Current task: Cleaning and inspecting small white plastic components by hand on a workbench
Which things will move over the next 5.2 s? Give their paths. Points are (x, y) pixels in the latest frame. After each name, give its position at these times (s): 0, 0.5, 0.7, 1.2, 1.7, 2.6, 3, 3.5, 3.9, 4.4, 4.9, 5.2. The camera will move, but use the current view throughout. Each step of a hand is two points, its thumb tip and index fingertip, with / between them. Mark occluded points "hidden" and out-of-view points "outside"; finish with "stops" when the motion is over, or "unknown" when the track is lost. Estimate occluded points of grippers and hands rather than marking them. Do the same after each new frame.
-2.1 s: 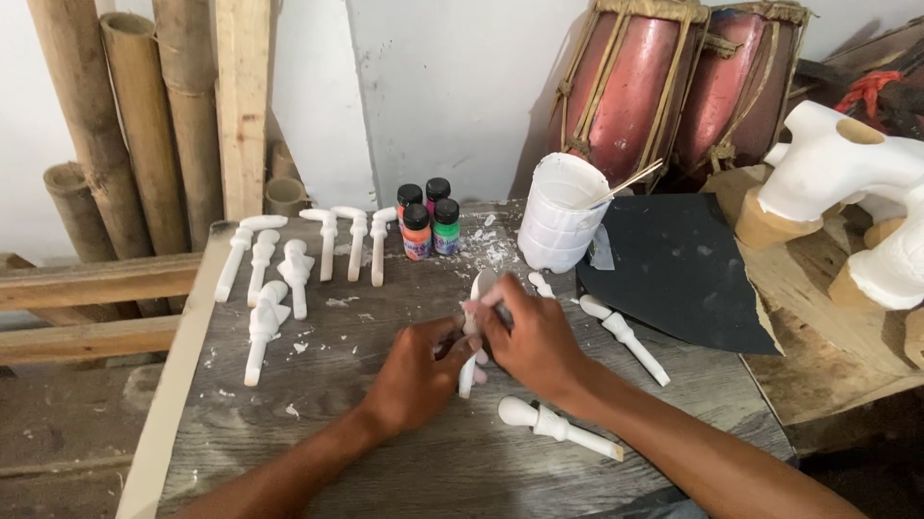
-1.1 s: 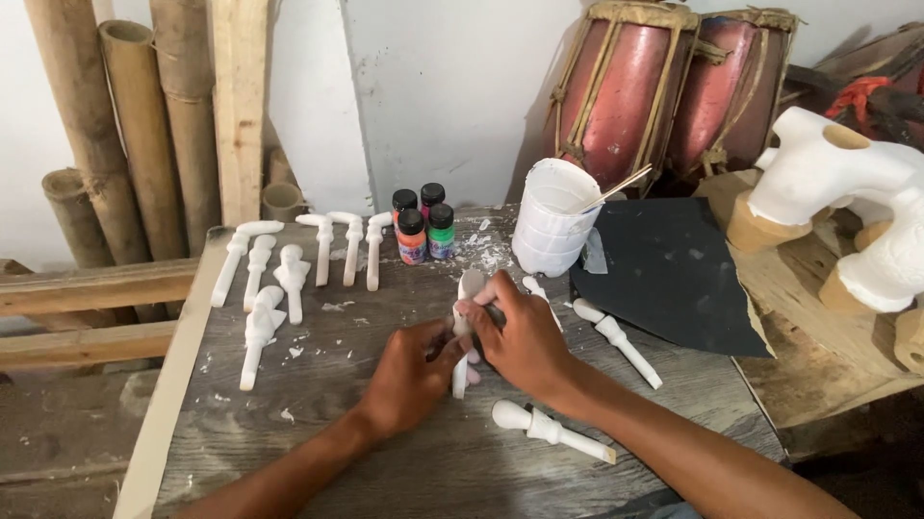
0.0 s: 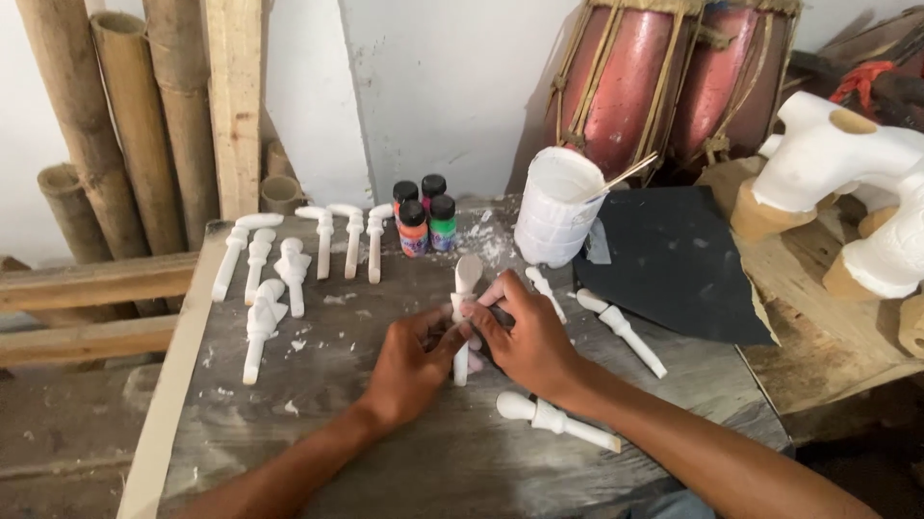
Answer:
left hand: (472, 325)/(477, 338) (479, 331)/(483, 344) (477, 329)/(479, 345) (480, 339)/(480, 335) (481, 337)/(482, 331) (485, 336)/(487, 324) (486, 337)/(481, 327) (480, 341)/(479, 345) (473, 332)/(486, 330) (477, 333)/(491, 326) (470, 328)/(477, 304) (474, 332)/(486, 313)
right hand: (466, 311)/(487, 317) (467, 319)/(480, 320) (467, 319)/(483, 315) (466, 327)/(483, 319) (471, 321)/(484, 315) (465, 317)/(482, 314) (474, 299)/(493, 297) (467, 314)/(486, 311) stops

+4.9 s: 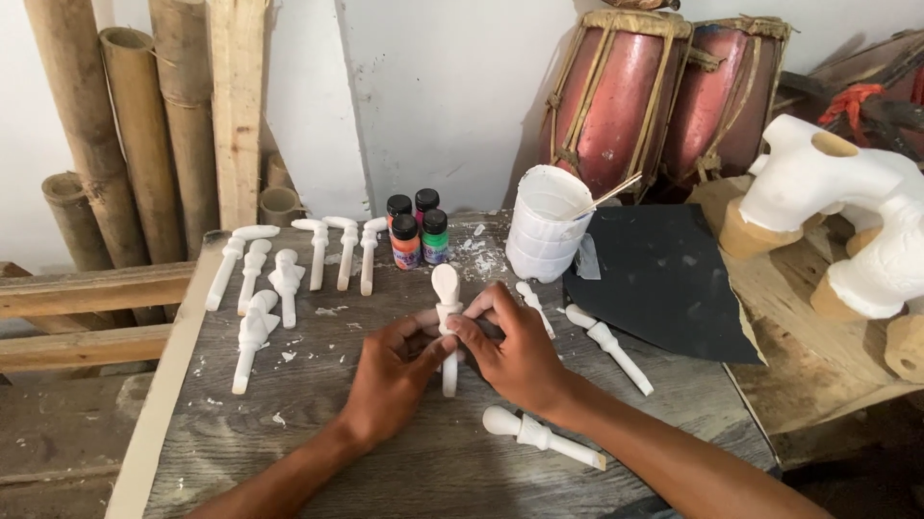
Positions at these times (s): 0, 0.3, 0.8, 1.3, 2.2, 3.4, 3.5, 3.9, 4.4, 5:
white carved peg with a spoon-shaped head: (449, 324) (453, 332) (453, 336) (461, 341) (451, 328) (457, 333) (456, 334) (446, 324) (451, 335) (449, 340)
left hand: (456, 343)/(465, 319) (460, 347)/(474, 329) (457, 350)/(474, 344) (462, 360)/(474, 371) (455, 344)/(449, 319) (463, 352)/(453, 318) (464, 356)/(459, 316) (456, 349)/(445, 308) (458, 356)/(454, 329) (455, 358)/(446, 340)
right hand: (451, 326)/(468, 324) (452, 326)/(472, 324) (453, 318)/(470, 320) (468, 305)/(476, 310) (452, 337)/(476, 306) (459, 328)/(484, 337) (458, 331)/(480, 335) (485, 314)/(487, 323) (466, 337)/(478, 340) (464, 334)/(483, 338)

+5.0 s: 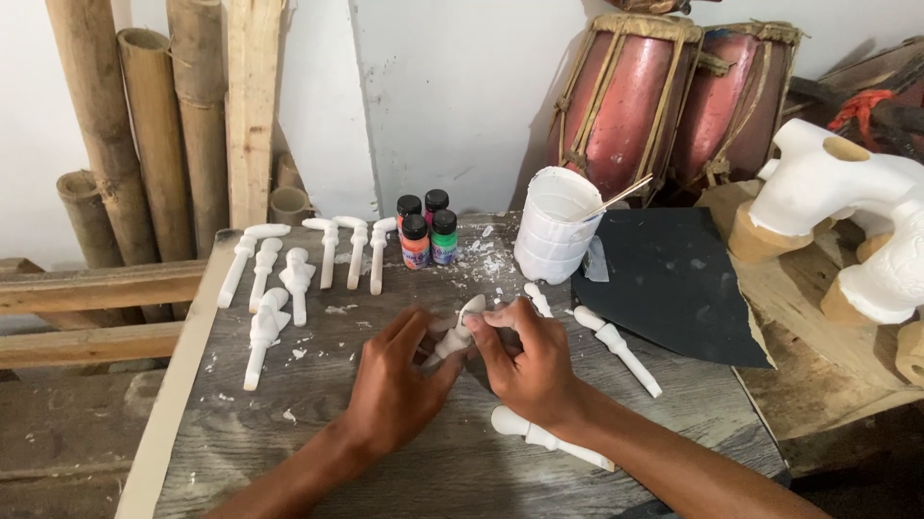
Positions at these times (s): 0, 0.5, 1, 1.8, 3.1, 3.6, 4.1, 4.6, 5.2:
right hand: (473, 325)/(492, 330) (479, 317)/(484, 324) (472, 319)/(464, 300) (481, 310)/(472, 324) (483, 321)/(467, 316) (485, 311)/(472, 323) (472, 327)/(459, 323) (480, 309)/(465, 319) (475, 321)/(465, 320)

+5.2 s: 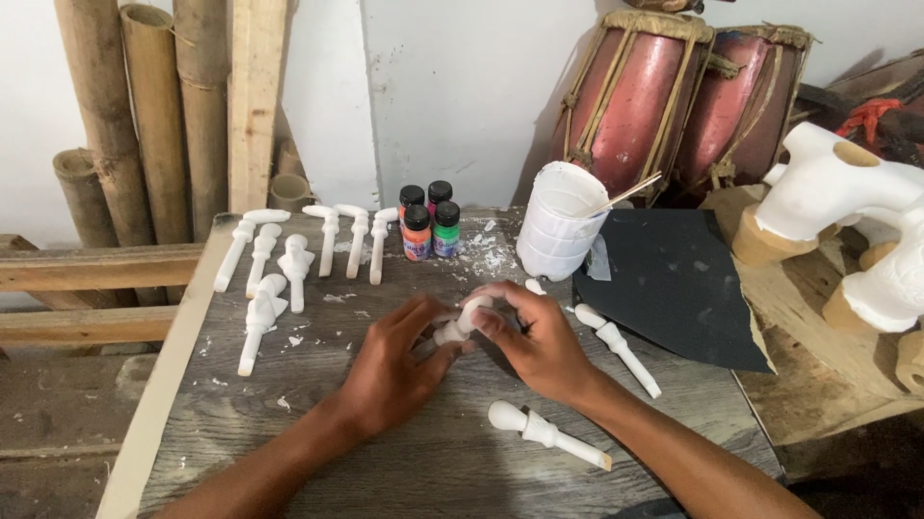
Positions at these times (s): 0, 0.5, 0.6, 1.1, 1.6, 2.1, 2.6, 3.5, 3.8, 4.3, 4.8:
right hand: (477, 314)/(466, 314) (484, 303)/(466, 303) (477, 314)/(465, 304) (465, 324)/(460, 305) (485, 294)/(466, 309) (469, 319)/(463, 309) (475, 308)/(461, 296) (486, 300)/(465, 296) (485, 303)/(463, 297) (496, 286)/(502, 320) (471, 317)/(464, 293)

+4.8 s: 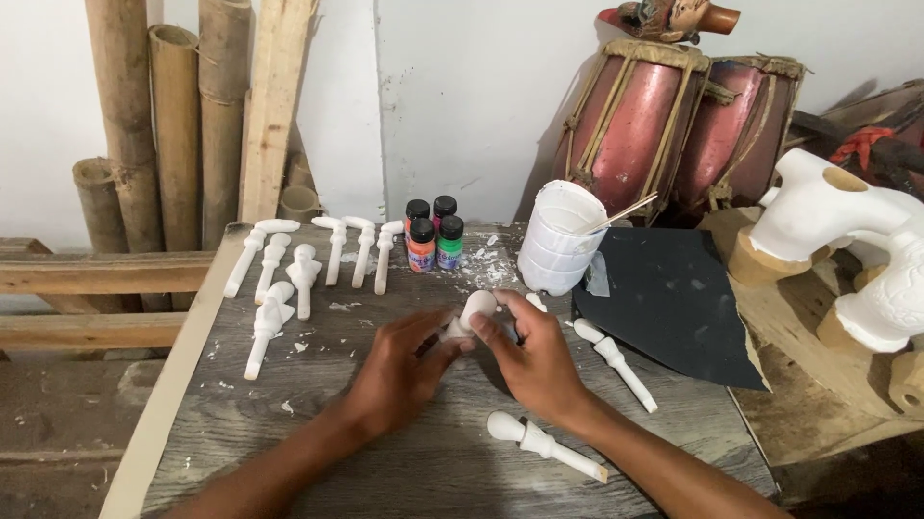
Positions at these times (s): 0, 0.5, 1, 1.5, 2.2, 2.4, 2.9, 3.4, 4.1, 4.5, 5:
white carved peg with a spoon-shaped head: (463, 323) (465, 321) (463, 328) (466, 328) (463, 331) (463, 335) (461, 343) (458, 343) (460, 337) stops
left hand: (470, 341)/(464, 337) (467, 347)/(473, 330) (473, 354)/(466, 344) (474, 354)/(478, 340) (473, 349)/(480, 348) (470, 343)/(471, 362) (469, 341)/(473, 367) (467, 339)/(469, 364) (470, 353)/(477, 346) (472, 359)/(482, 337) (470, 357)/(474, 316)
right hand: (474, 323)/(468, 301) (468, 325)/(464, 308) (492, 306)/(471, 319) (483, 321)/(464, 310) (470, 328)/(459, 305) (487, 312)/(463, 298) (494, 312)/(469, 299) (488, 312)/(460, 291) (493, 306)/(463, 303) (495, 310)/(463, 306) (494, 302)/(464, 311)

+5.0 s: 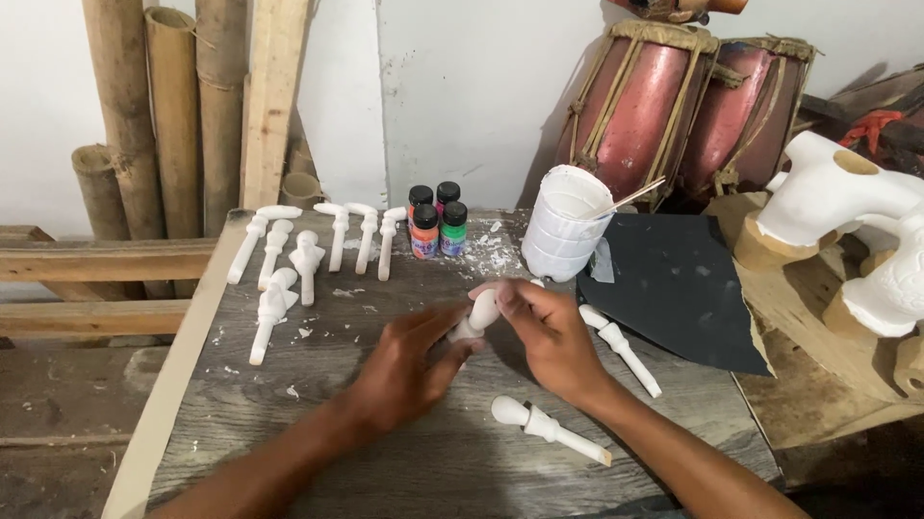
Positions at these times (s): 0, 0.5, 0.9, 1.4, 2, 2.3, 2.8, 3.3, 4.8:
left hand: (478, 346)/(482, 305) (477, 341)/(480, 308) (475, 343)/(462, 320) (472, 344)/(455, 327) (458, 338)/(454, 315) (456, 335)/(463, 327) (475, 332)/(467, 326) (470, 348)/(463, 326) (485, 349)/(477, 327)
right hand: (503, 290)/(471, 300) (500, 295)/(474, 302) (495, 297)/(475, 310) (495, 297)/(474, 310) (487, 297)/(471, 298) (503, 293)/(471, 282) (480, 321)/(482, 274) (492, 320)/(496, 280) (488, 304)/(490, 320)

